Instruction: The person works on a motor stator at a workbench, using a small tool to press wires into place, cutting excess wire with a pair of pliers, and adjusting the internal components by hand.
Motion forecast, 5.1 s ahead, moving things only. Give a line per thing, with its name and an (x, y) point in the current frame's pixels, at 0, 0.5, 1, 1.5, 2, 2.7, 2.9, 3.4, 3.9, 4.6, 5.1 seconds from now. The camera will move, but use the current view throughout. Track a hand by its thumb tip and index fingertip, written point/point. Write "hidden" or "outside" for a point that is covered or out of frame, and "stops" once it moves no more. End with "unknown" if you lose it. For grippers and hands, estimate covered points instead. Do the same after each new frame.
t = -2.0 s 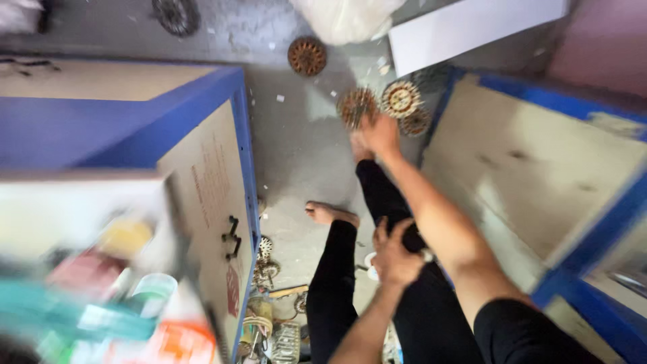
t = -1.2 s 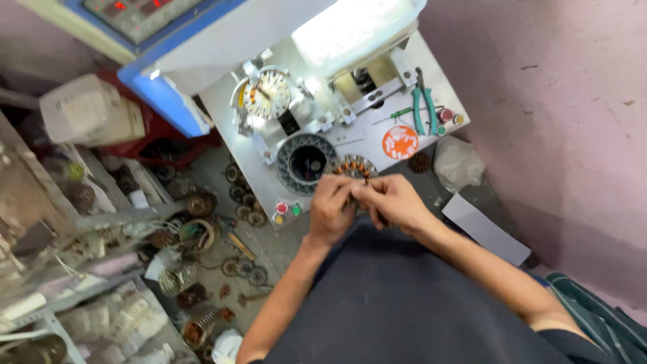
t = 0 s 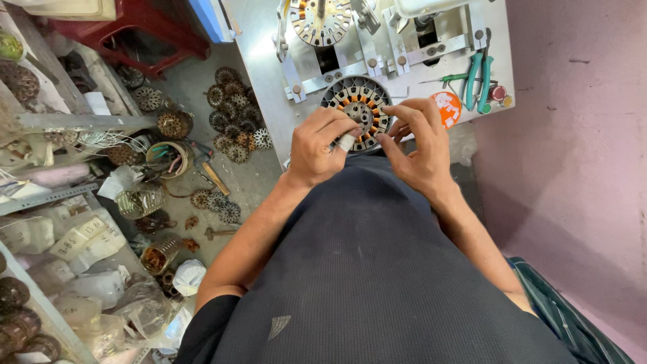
copper-wound motor stator with shaft: (357, 115) (362, 112) (346, 115) (375, 123) (375, 114) (365, 116) (364, 113) (362, 97) (364, 96) (366, 104) (368, 118)
left hand: (357, 131)/(356, 127) (398, 123)/(374, 67) (355, 114)/(352, 110) (324, 134)/(327, 131) (222, 154)/(206, 160) (351, 125)/(351, 96) (349, 117)/(348, 105) (275, 162)/(277, 158) (340, 110)/(347, 106) (337, 107)/(340, 103) (366, 28)/(290, 15)
right hand: (380, 136)/(388, 110) (427, 62)/(441, 61) (361, 258)/(342, 260) (379, 177)/(371, 77) (368, 154)/(370, 82) (356, 155)/(356, 90) (350, 136)/(348, 101) (343, 135)/(334, 122) (350, 144)/(345, 138) (369, 134)/(372, 127) (369, 148)/(372, 145)

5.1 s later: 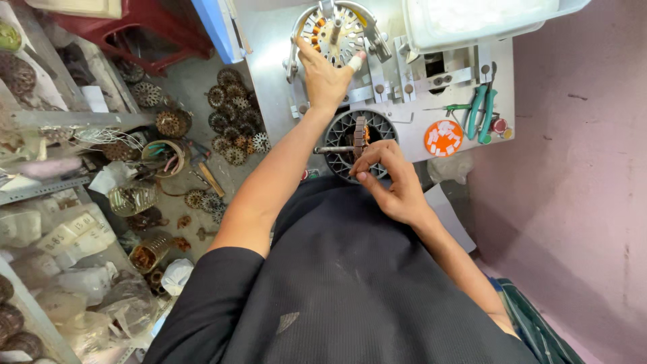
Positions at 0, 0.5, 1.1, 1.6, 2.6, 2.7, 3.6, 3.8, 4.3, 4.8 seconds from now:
copper-wound motor stator with shaft: (361, 142) (361, 130) (352, 124) (349, 130) (344, 137) (341, 138) (333, 145) (334, 144) (343, 158) (336, 148)
left hand: (364, 50)/(292, 30) (342, 78)/(317, 53) (321, 144)/(340, 137) (324, 134)/(335, 120) (332, 135)/(324, 116) (343, 152)/(328, 126) (338, 164)/(334, 156) (330, 163)/(329, 160) (328, 156)/(323, 163) (341, 164)/(339, 148)
right hand: (359, 171)/(363, 168) (355, 175)/(360, 170) (326, 191)/(322, 186) (331, 178)/(331, 174) (374, 132)/(377, 127) (374, 134)/(377, 129) (370, 133)/(371, 125) (371, 132)/(380, 125) (376, 138)/(382, 131) (378, 138)/(383, 130)

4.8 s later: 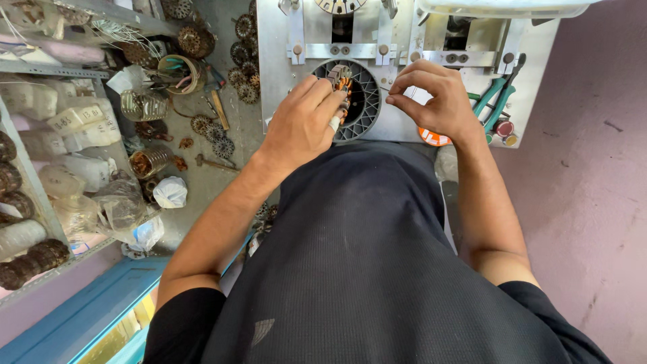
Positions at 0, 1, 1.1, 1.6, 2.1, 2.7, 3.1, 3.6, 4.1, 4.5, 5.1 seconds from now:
copper-wound motor stator with shaft: (340, 93) (345, 92) (345, 91) (344, 87) (345, 87) (347, 91) (346, 88) (348, 86) (349, 90) (351, 89) (362, 103)
left hand: (340, 113)/(343, 94) (337, 117)/(339, 102) (337, 115)/(342, 98) (335, 116)/(341, 102) (336, 119)/(341, 101) (339, 120)/(347, 98) (337, 117)/(342, 105) (338, 119)/(345, 100) (341, 112)/(346, 102) (339, 115)/(345, 103) (374, 72)/(379, 69)
right hand: (388, 100)/(396, 91) (362, 114)/(362, 109) (361, 121)/(358, 100) (362, 107)/(362, 102) (358, 111)/(359, 105) (361, 113)/(361, 107) (365, 102)/(366, 98) (364, 108)/(364, 105) (361, 113)/(363, 109) (367, 106)/(368, 102) (375, 118)/(376, 112)

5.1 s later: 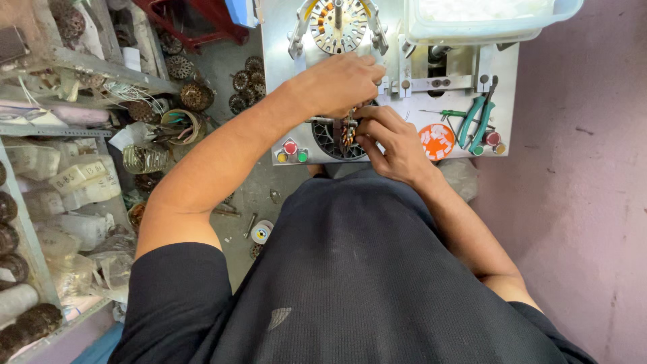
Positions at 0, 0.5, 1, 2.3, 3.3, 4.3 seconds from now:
copper-wound motor stator with shaft: (349, 129) (347, 119) (349, 112) (357, 108) (341, 101) (332, 100)
left hand: (357, 101)/(360, 98) (349, 106)/(351, 98) (324, 105)/(324, 102) (285, 145)/(285, 142) (320, 107)/(326, 107) (330, 105)/(336, 101)
right hand: (363, 141)/(363, 135) (359, 107)/(371, 97) (359, 113)/(369, 112) (350, 126)/(363, 109) (326, 122)/(324, 118) (379, 107)/(389, 104)

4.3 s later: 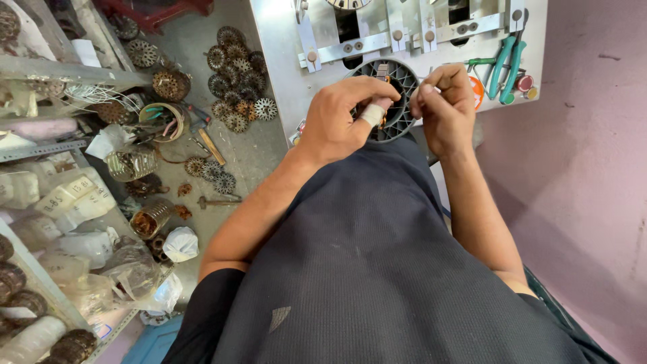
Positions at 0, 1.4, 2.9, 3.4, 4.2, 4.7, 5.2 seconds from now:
copper-wound motor stator with shaft: (381, 96) (390, 84) (378, 88) stops
left hand: (380, 103)/(386, 97) (391, 114)/(397, 101) (379, 114)/(376, 109) stops
right hand: (425, 88)/(436, 82) (437, 90)/(452, 84) (396, 105)/(395, 97) (396, 109)/(399, 104) (395, 114)/(397, 107) (396, 117)/(396, 112) (398, 111)/(399, 106)

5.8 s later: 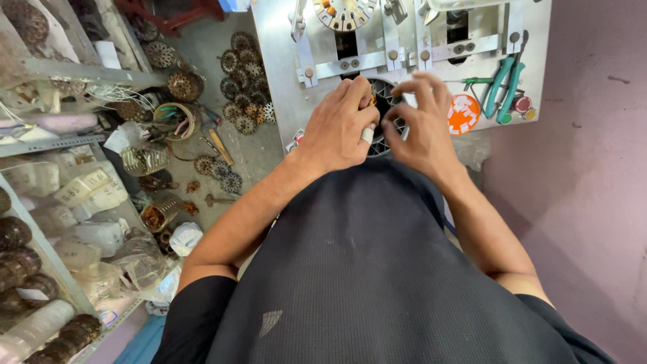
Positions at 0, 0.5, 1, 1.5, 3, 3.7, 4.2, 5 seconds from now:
copper-wound motor stator with shaft: (369, 104) (374, 132) (377, 125) (375, 118) (380, 112) (377, 121) (377, 113) (377, 115)
teal-handled cutting pliers: (506, 79) (506, 79) (506, 79) (506, 79) (516, 72) (500, 147) (418, 149) (416, 150)
left hand: (370, 130)/(367, 125) (378, 124)/(390, 110) (401, 88)/(402, 89) (375, 94)/(375, 90) (324, 107)/(321, 101) (387, 111)/(390, 103) (400, 101)/(395, 97) (401, 99)/(396, 95)
right hand: (388, 126)/(389, 121) (403, 134)/(408, 128) (396, 122)/(397, 116) (389, 121)/(402, 111) (506, 76)/(518, 76) (496, 146)/(486, 145) (407, 163)/(410, 166) (404, 155)/(402, 165)

